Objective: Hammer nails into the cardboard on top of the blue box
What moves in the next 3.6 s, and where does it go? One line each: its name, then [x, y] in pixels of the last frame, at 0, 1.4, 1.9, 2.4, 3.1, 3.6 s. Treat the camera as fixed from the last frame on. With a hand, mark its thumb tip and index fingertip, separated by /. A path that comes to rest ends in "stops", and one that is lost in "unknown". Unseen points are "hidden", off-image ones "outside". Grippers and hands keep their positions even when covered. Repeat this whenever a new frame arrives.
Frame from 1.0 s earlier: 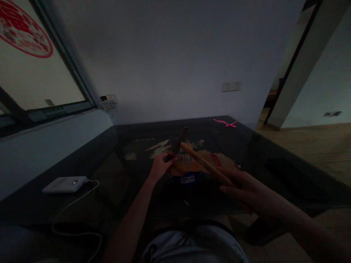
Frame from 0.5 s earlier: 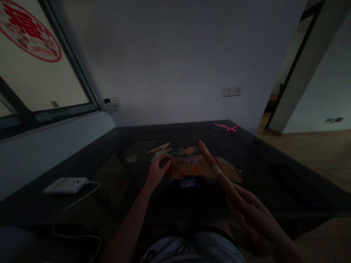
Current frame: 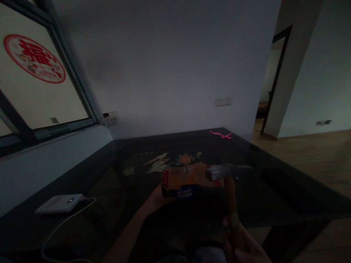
claw hammer with wooden handle: [231, 205] [252, 198] [231, 183] [221, 175] stops
blue box: [183, 192] [207, 166] [210, 160] stops
brown cardboard piece with nails: [196, 175] [215, 155] [220, 148] stops
left hand: [176, 199]/[174, 178] [204, 170]/[199, 157] [205, 163]/[199, 154] [201, 177]/[201, 170] stops
right hand: [237, 255]/[220, 225] [254, 197]/[253, 199] [230, 184]/[233, 183] [220, 173]/[222, 172] stops

